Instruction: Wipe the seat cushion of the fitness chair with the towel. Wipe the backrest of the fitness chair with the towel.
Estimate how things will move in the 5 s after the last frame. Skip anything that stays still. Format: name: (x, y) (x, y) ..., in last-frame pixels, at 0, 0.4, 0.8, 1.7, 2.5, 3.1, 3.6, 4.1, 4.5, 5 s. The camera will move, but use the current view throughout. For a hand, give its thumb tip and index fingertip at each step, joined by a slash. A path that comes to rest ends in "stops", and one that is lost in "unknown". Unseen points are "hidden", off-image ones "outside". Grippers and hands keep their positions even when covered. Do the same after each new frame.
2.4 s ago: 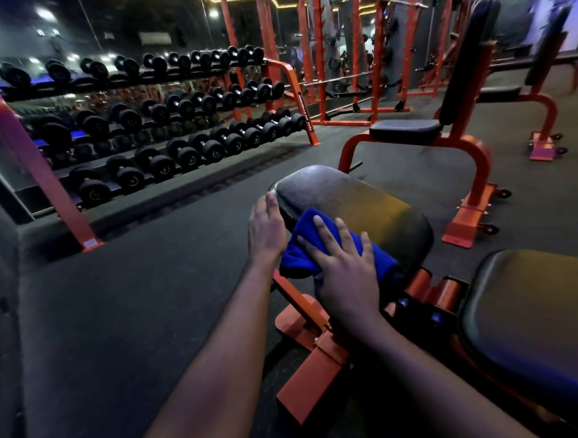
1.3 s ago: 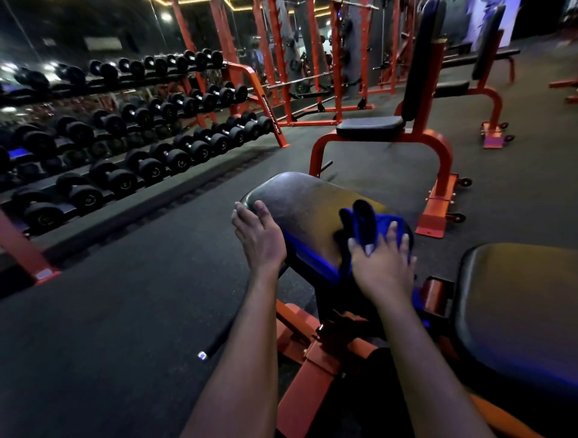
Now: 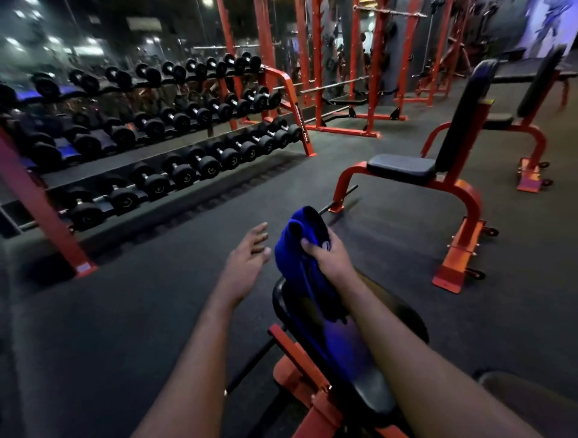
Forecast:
blue towel: (305, 257) (224, 149) (75, 91) (182, 82) (305, 82) (359, 105) (379, 136) (377, 156) (378, 160) (376, 166)
left hand: (269, 253)/(271, 230) (209, 104)/(198, 103) (46, 34)/(33, 21) (171, 58)/(174, 57) (305, 68)/(306, 67) (356, 101)/(359, 98) (365, 138)/(368, 140) (367, 159)/(371, 161) stops
right hand: (300, 244)/(303, 232) (232, 110)/(257, 123) (122, 58)/(142, 56) (205, 46)/(215, 71) (325, 65)/(326, 78) (359, 104)/(364, 104) (380, 135)/(388, 135) (369, 153)/(382, 151) stops

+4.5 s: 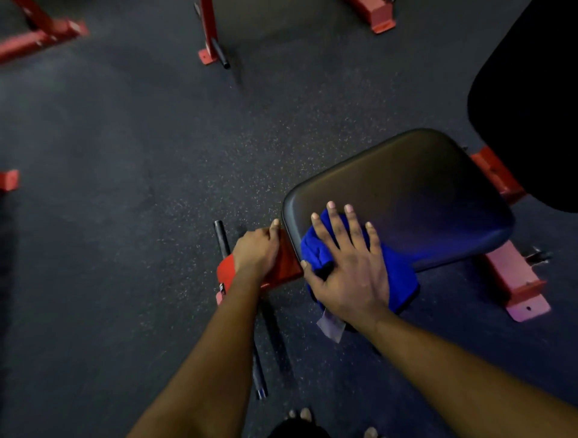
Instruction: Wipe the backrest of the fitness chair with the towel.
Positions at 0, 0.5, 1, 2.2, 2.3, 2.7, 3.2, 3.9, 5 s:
blue towel: (359, 267) (363, 283) (348, 283) (348, 227) (345, 238) (341, 223) (343, 235) (345, 249) (392, 255)
left hand: (275, 219)/(270, 240) (271, 227)/(264, 230) stops
right hand: (306, 261)/(320, 214) (306, 268)/(321, 219) (291, 293)/(299, 234) (295, 216)/(305, 179) (291, 235)/(296, 196) (291, 221)/(296, 184) (292, 228)/(297, 191) (287, 249)/(307, 201) (350, 239)/(369, 204)

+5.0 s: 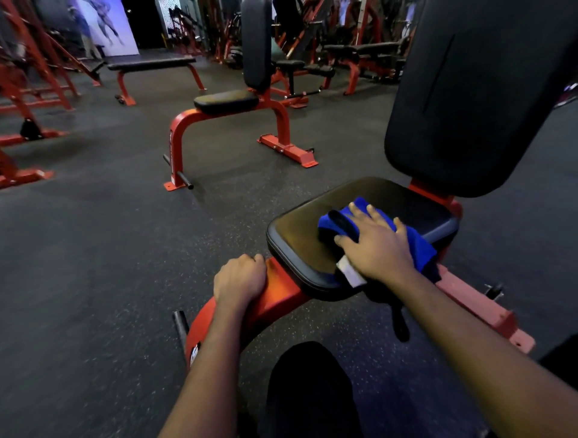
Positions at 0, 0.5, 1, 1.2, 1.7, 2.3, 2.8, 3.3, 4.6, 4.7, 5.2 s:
blue towel: (377, 242) (369, 234) (359, 223) (355, 208) (348, 192) (344, 205) (330, 217) (339, 242) (423, 212) (420, 209) (392, 189)
left hand: (255, 254)/(248, 266) (272, 199)/(272, 211) (269, 205)/(271, 213) (268, 207)/(270, 215) (266, 207)/(269, 216) (263, 209)/(273, 216) (240, 227)/(261, 257) (242, 250)/(236, 261) (289, 196)/(278, 213) stops
right hand: (337, 234)/(344, 205) (324, 231)/(331, 201) (318, 227)/(319, 197) (322, 205)/(330, 179) (321, 192)/(323, 189) (310, 212)/(304, 190) (293, 227)/(285, 203) (295, 249)/(281, 219) (392, 199)/(395, 176) (385, 197)/(391, 174) (358, 184)/(363, 164)

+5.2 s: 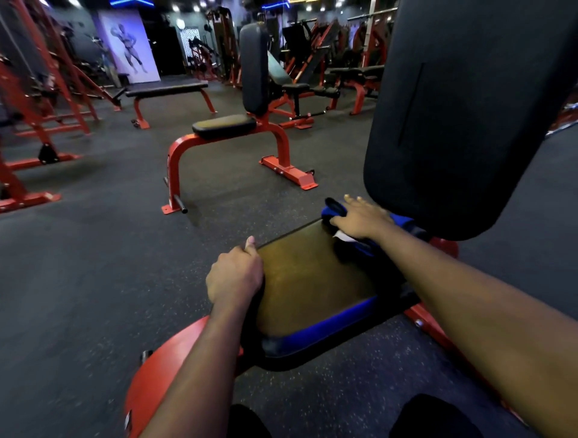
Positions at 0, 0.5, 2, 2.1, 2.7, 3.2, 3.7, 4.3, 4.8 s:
blue towel: (368, 226) (351, 217) (402, 252) (402, 245) (357, 220) (397, 282) (320, 321) (386, 287) (407, 257)
left hand: (248, 236)/(241, 252) (246, 233)/(241, 253) (237, 237)/(235, 259) (238, 238)/(235, 258) (243, 234)/(240, 254) (237, 238)/(236, 258) (241, 241)/(238, 257) (241, 242)/(238, 258) (247, 239)/(240, 254)
right hand: (330, 220)/(338, 197) (320, 215)/(323, 207) (371, 237)/(373, 215) (368, 230)/(373, 210) (328, 217)/(330, 199) (368, 275)/(366, 240) (289, 314)/(317, 282) (362, 286)/(389, 266) (384, 243)/(394, 228)

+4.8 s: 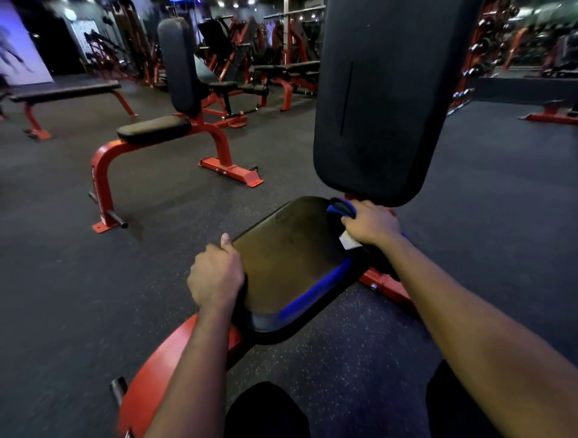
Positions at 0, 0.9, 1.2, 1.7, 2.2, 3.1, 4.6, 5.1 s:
blue towel: (363, 228) (294, 200) (291, 203) (264, 219) (242, 237) (233, 270) (304, 217) (296, 287)
left hand: (224, 234)/(215, 252) (217, 236)/(216, 251) (215, 236)/(213, 251) (197, 239)/(201, 256) (162, 326)/(162, 342) (156, 334)/(160, 347) (157, 334)/(160, 346) (157, 323)/(165, 321)
right hand: (344, 218)/(348, 206) (277, 202)/(277, 196) (274, 207)/(270, 200) (239, 229)/(235, 223) (211, 253)/(200, 246) (208, 309)/(192, 300) (282, 221)/(280, 209) (253, 281)/(245, 262)

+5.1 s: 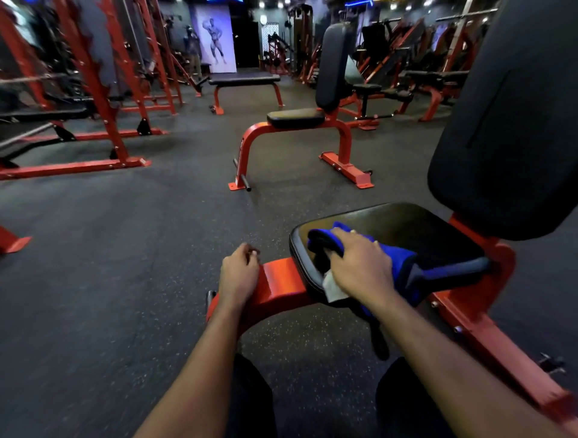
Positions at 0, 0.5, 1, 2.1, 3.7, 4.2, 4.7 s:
blue towel: (363, 266) (338, 246) (334, 272) (386, 236) outside outside outside
left hand: (252, 253)/(257, 255) (319, 203)/(308, 192) (302, 220)/(307, 222) (357, 186)/(362, 213) outside outside outside
right hand: (329, 246)/(327, 231) (364, 204)/(365, 206) (308, 249)/(336, 233) (382, 220)/(399, 213) outside unknown

